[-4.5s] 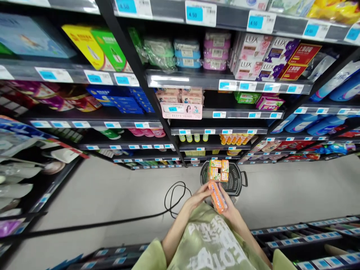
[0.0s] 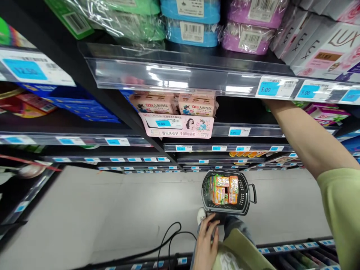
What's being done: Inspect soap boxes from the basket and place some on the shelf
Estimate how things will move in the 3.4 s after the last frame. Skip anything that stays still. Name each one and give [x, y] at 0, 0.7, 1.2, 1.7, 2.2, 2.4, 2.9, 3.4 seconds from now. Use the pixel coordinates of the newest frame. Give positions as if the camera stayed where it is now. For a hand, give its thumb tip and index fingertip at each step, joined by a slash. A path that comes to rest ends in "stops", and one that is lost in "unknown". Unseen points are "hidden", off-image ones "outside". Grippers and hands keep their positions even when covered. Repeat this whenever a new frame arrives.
orange soap box: [223, 181] [223, 181] [223, 181] [223, 181] [223, 181] [226, 182] outside outside
left hand: [215, 229]/[221, 222] [222, 229]/[228, 222] [225, 241]/[230, 234] [226, 250]/[231, 244] [225, 255]/[231, 247] [225, 256]/[230, 248] [229, 263]/[234, 236] outside/[243, 245]

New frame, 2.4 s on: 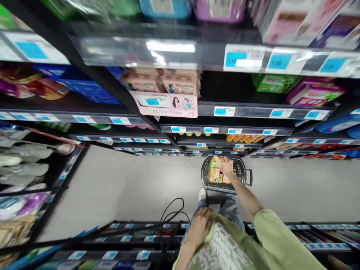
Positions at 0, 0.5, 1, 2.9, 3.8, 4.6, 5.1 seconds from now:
orange soap box: [218, 162] [214, 225] [239, 248] outside outside outside outside
left hand: [209, 217]/[215, 212] [210, 220]/[215, 201] [222, 227]/[218, 205] outside/[240, 234] outside/[232, 229] outside/[242, 234] [238, 269]/[235, 229]
right hand: [220, 168]/[217, 159] [211, 221]/[214, 202] [244, 223]/[236, 204] outside/[277, 244] outside/[274, 241] [280, 250]/[261, 230] [274, 247]/[257, 227]

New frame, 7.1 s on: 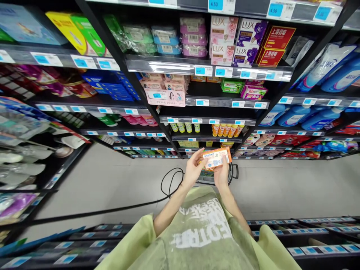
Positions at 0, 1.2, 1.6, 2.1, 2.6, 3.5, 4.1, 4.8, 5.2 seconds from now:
orange soap box: [217, 157] [216, 160] [217, 161] [216, 162] [206, 164] [213, 163] stops
left hand: [208, 158]/[205, 148] [215, 165]/[207, 156] [216, 173]/[211, 156] [211, 168]/[212, 154] [210, 174]/[201, 152] [214, 173]/[202, 148] stops
right hand: [223, 155]/[218, 151] [226, 159]/[220, 153] [227, 159]/[220, 153] [219, 161]/[215, 158] [206, 182]/[212, 155] [215, 173]/[229, 155] [212, 175]/[224, 150] [211, 175]/[224, 151] [211, 175]/[226, 152]

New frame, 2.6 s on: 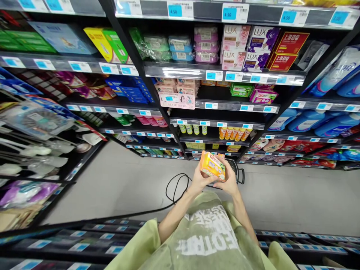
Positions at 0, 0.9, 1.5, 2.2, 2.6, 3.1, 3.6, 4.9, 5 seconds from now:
left hand: [218, 177]/[209, 154] [221, 175]/[210, 150] [218, 178]/[209, 151] [217, 177]/[208, 152] [219, 175]/[209, 150] [225, 178]/[213, 149] [207, 164]/[219, 164] [207, 173]/[213, 167] [206, 170]/[212, 166]
right hand: [214, 184]/[219, 157] [222, 176]/[237, 158] [219, 177]/[232, 153] [218, 177]/[232, 155] [218, 177]/[234, 156] [221, 170]/[229, 159] [213, 170]/[223, 155] [211, 160]/[213, 153] [210, 159]/[213, 152]

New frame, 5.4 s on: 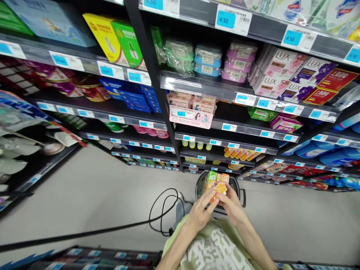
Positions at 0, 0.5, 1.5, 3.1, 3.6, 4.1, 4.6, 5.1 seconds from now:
orange soap box: [220, 189] [237, 136] hidden [225, 102] stops
orange soap box: hidden [221, 190] [221, 190] hidden [228, 189] [226, 199] [231, 211] [239, 212]
left hand: [211, 202]/[220, 200] [210, 219]/[214, 205] [204, 213]/[212, 206] [192, 210]/[200, 206] [208, 213]/[215, 205] [228, 207]/[225, 196] [233, 214]/[227, 205] [241, 234]/[230, 202]
right hand: [217, 193]/[218, 184] [233, 137]/[241, 129] unknown

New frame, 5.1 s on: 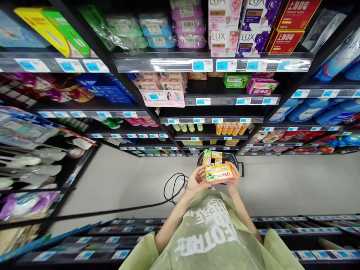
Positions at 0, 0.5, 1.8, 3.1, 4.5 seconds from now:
orange soap box: [218, 173] [212, 182] [214, 177] [214, 178] [206, 169]
left hand: [211, 185]/[207, 166] [218, 192]/[215, 177] [212, 188]/[207, 169] [209, 192]/[204, 172] [198, 180]/[202, 172]
right hand: [232, 181]/[226, 163] [214, 170]/[210, 166] [234, 171]/[223, 169] [235, 173]/[223, 170] [202, 175]/[208, 155]

